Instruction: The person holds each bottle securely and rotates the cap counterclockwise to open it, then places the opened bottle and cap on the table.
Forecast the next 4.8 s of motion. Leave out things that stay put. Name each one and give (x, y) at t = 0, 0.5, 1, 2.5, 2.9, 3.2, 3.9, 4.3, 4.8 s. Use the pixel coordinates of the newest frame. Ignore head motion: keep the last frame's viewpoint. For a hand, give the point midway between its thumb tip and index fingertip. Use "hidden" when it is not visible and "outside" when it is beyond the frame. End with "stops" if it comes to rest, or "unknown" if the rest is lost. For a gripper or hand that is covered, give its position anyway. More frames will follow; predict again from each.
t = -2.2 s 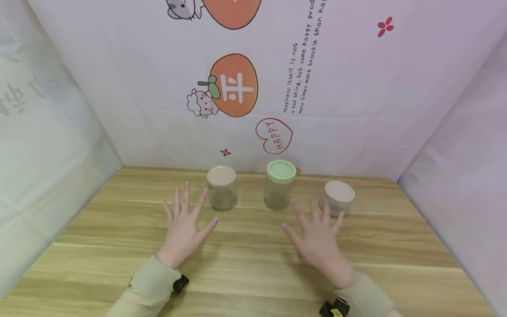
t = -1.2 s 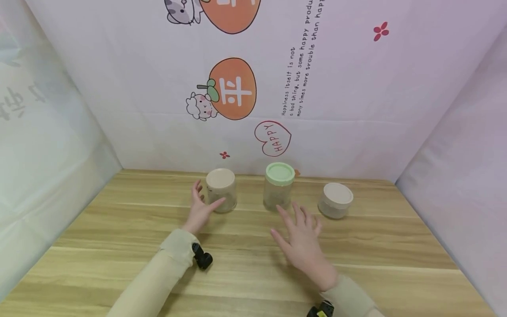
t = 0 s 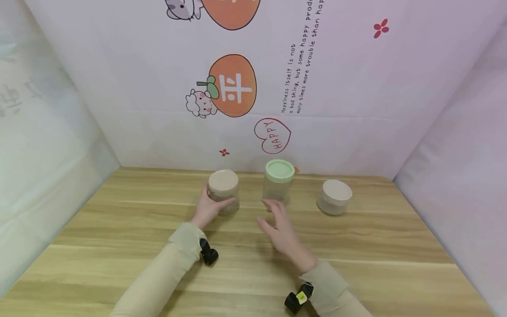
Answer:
clear plastic jar: (224, 197) (229, 213) (232, 230) (245, 234) stops
beige jar lid: (223, 181) (227, 196) (235, 212) (260, 232) (262, 233) stops
left hand: (228, 189) (232, 203) (238, 218) (259, 234) (261, 235) (258, 237) stops
right hand: (264, 209) (261, 212) (255, 216) (260, 227) (261, 229) (261, 231) (262, 233) stops

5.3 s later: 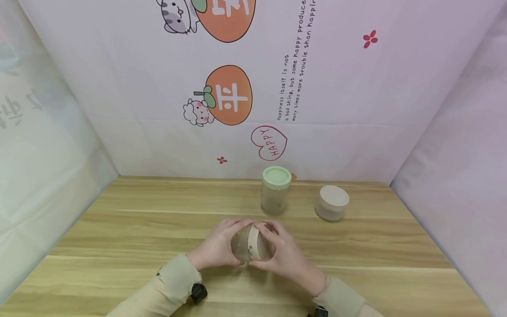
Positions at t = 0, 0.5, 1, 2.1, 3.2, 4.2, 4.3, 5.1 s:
right hand: (257, 244) (256, 254) (254, 252) (260, 238) (260, 244) (262, 252) (262, 252) (271, 226)

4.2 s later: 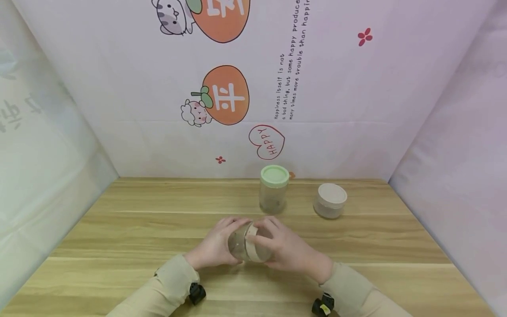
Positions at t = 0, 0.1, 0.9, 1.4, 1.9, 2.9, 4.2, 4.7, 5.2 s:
right hand: (260, 250) (260, 250) (268, 225) (263, 230) (262, 234) (260, 247) (260, 253) (262, 251) (266, 250)

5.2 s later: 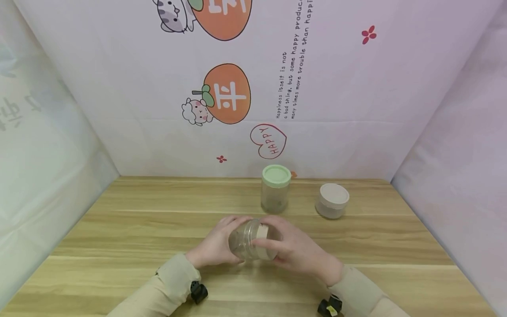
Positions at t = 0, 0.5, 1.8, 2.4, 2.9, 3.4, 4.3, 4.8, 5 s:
clear plastic jar: (245, 240) (248, 235) (182, 220) (165, 220) (162, 217) (162, 217) (162, 215) (163, 215) (169, 216)
beige jar lid: (267, 242) (279, 233) (245, 244) (222, 247) (214, 247) stops
left hand: (253, 240) (251, 237) (189, 222) (172, 221) (169, 219) (167, 219) (168, 217) (171, 215) (177, 214)
right hand: (268, 250) (277, 233) (246, 246) (222, 249) (217, 247) (214, 250) (209, 249) (228, 239) (244, 237)

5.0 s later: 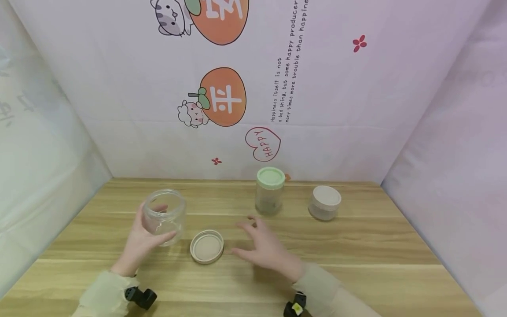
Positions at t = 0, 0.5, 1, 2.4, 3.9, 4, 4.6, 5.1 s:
clear plastic jar: (164, 217) (190, 207) (198, 202) (211, 196) (214, 198) stops
left hand: (172, 215) (195, 204) (203, 200) (215, 193) (215, 192) (215, 191) (207, 186) (203, 191)
right hand: (239, 237) (276, 235) (281, 235) (297, 232) (293, 228) (293, 226) (292, 210) (286, 197)

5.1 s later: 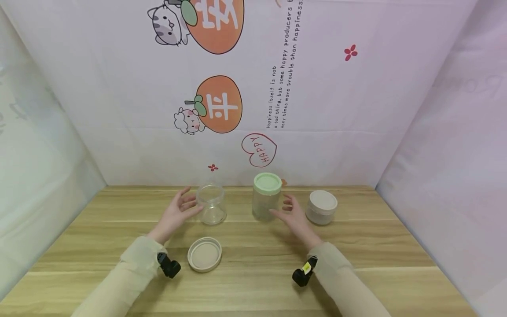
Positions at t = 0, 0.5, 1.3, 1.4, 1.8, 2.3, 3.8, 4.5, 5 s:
clear jar with green lid: (266, 196) (266, 196) (265, 197) (265, 197) (263, 200) (257, 204) (252, 233) (257, 247) (259, 247)
left hand: (200, 197) (199, 202) (202, 209) (203, 210) (205, 213) (213, 217) (239, 226) (263, 249) (266, 245)
right hand: (283, 201) (276, 198) (269, 198) (268, 198) (266, 202) (262, 208) (259, 238) (265, 251) (266, 252)

